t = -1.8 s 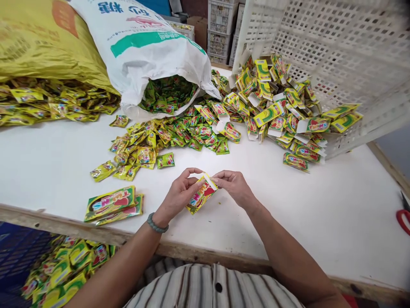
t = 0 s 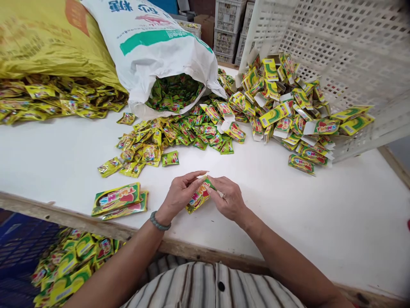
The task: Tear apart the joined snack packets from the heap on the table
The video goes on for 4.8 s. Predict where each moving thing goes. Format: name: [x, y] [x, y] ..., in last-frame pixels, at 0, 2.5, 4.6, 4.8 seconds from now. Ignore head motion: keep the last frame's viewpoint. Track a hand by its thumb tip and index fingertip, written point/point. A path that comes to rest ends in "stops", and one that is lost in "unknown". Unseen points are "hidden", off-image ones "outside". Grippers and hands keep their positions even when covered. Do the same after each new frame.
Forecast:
yellow-green snack box: hidden hidden [253, 122] [252, 137]
left hand: [207, 178]/[209, 173] [171, 154]/[166, 141] [241, 115]/[241, 111] [239, 131]/[242, 126]
right hand: [210, 187]/[203, 177] [217, 178]/[212, 176] stops

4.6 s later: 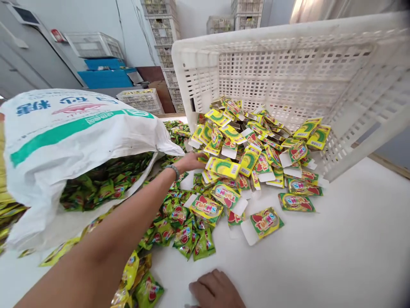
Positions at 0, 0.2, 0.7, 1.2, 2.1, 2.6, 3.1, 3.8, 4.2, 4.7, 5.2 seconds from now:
yellow-green snack box: [206, 208] [206, 208] [206, 208] [206, 208] [206, 208] [206, 208] [206, 208] [206, 208] [212, 221] [205, 218] [199, 275]
yellow-green snack box: [223, 168] [229, 190] [250, 261] stops
small green snack packet: hidden hidden hidden [191, 292] outside outside [210, 302] outside [218, 295] [217, 292] [218, 287]
left hand: [207, 167]/[207, 160] [209, 190]/[213, 179] [145, 254]/[141, 232] outside/[149, 294] outside outside outside/[194, 284] outside/[204, 294] [197, 295]/[189, 273] [205, 260]/[196, 268] outside
right hand: outside/[190, 293] [195, 304]/[188, 296] [201, 295]/[195, 270] outside/[190, 274] outside outside outside/[213, 289] outside [218, 292]/[221, 276] [214, 292]/[218, 280] [217, 288]/[229, 271]

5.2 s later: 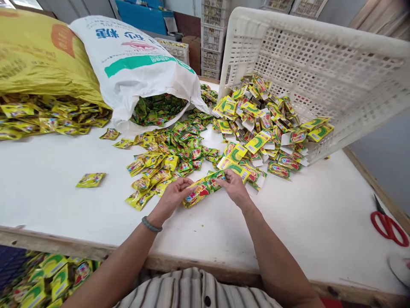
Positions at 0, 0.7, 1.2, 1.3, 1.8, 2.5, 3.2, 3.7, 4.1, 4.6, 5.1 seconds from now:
yellow-green snack box: [196, 192] [198, 195] [197, 198] [198, 198] [198, 196] [196, 197] [197, 199] [195, 198] [190, 200] [195, 231] [199, 238]
yellow-green snack box: [234, 170] [234, 170] [234, 170] [234, 170] [234, 170] [234, 170] [234, 170] [234, 170] [234, 170] [229, 167] [185, 183]
left hand: [199, 187]/[195, 185] [203, 191]/[200, 183] [205, 194]/[204, 185] [205, 193]/[203, 184] [205, 189]/[202, 181] [203, 185]/[200, 178] [201, 187]/[196, 180] [199, 185]/[196, 180] [196, 184]/[193, 177] [208, 219]/[212, 206] [183, 174]/[187, 173]
right hand: [216, 177]/[223, 177] [214, 177]/[220, 178] [207, 186]/[212, 188] [207, 184]/[211, 183] [207, 185]/[204, 179] [204, 184]/[203, 184] [204, 184]/[206, 186] [204, 185]/[200, 185] [198, 188]/[192, 184] [220, 173]/[227, 160] [191, 178]/[185, 184]

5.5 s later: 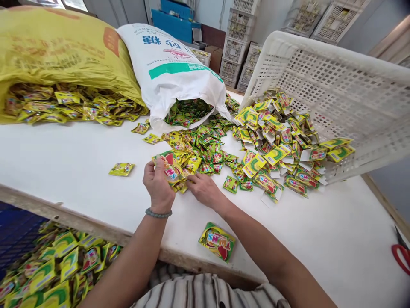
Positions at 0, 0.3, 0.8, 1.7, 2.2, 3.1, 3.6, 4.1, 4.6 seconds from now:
yellow-green snack box: [169, 168] [183, 168] [207, 196] [209, 196] [198, 182] [206, 194] [210, 201] [208, 201] [207, 204]
small yellow snack packet: [183, 184] [214, 171] [221, 182] [224, 184] [207, 169] hidden hidden hidden hidden
small green snack packet: hidden [205, 194] hidden hidden [208, 197] [228, 181] [228, 185] [227, 187] [226, 191]
left hand: [160, 155]/[161, 162] [184, 159]/[179, 160] [217, 186]/[213, 184] [217, 185]/[216, 185] [201, 170]/[200, 170] unknown
right hand: [191, 186]/[184, 185] [215, 175]/[214, 177] [227, 185]/[227, 188] [226, 181]/[230, 186] [211, 196]/[210, 187] [236, 181]/[235, 178] [228, 185]/[229, 186] [226, 188]/[230, 190] [225, 193]/[230, 194]

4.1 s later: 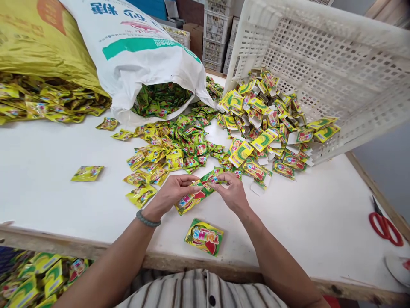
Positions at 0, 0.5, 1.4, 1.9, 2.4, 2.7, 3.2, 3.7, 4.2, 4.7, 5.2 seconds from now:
yellow-green snack box: [191, 198] [190, 202] [198, 196] [202, 194] [199, 194] [199, 197] [199, 197] [199, 203] [213, 243] stops
small yellow snack packet: hidden hidden [142, 195] [142, 195] [142, 195] [142, 195] [142, 195] [142, 195] [144, 193] [204, 181] [209, 180]
small green snack packet: [220, 173] [220, 173] [220, 173] [220, 173] [220, 173] [220, 173] [220, 173] [220, 173] [212, 181] [226, 178] [222, 183]
left hand: [203, 190]/[201, 182] [202, 192]/[202, 185] [207, 184]/[202, 176] [207, 185]/[205, 176] [205, 180]/[198, 172] [206, 182]/[199, 175] [204, 180]/[200, 177] [208, 188]/[202, 177] [151, 197]/[152, 189] [203, 178]/[202, 176] [216, 180]/[213, 175]
right hand: [209, 182]/[215, 183] [209, 187]/[215, 188] [208, 182]/[205, 191] [210, 182]/[212, 182] [210, 183]/[207, 181] [207, 185]/[208, 184] [211, 185]/[206, 186] [210, 183]/[204, 186] [215, 184]/[209, 178] [222, 175]/[223, 175] [220, 180]/[219, 172]

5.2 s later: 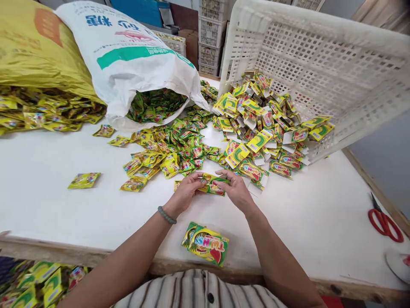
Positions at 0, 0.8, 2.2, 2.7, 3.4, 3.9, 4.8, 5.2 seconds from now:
yellow-green snack box: [253, 172] [262, 174] [208, 190] [209, 194] [205, 198] [206, 194] [201, 192] [203, 188]
small green snack packet: [218, 185] [258, 178] [230, 182] [227, 180] [220, 178] [217, 180] hidden hidden
left hand: [211, 182]/[208, 177] [210, 176]/[205, 175] [210, 184]/[208, 178] [216, 192]/[217, 184] [219, 198]/[221, 181] [218, 196]/[218, 180] [209, 183]/[204, 174] [207, 179]/[204, 172]
right hand: [216, 181]/[215, 174] [254, 164]/[254, 166] [228, 178]/[224, 177] [221, 180]/[221, 176] [216, 181]/[221, 177] [220, 178]/[219, 180] [208, 182]/[210, 186] [211, 182]/[210, 174]

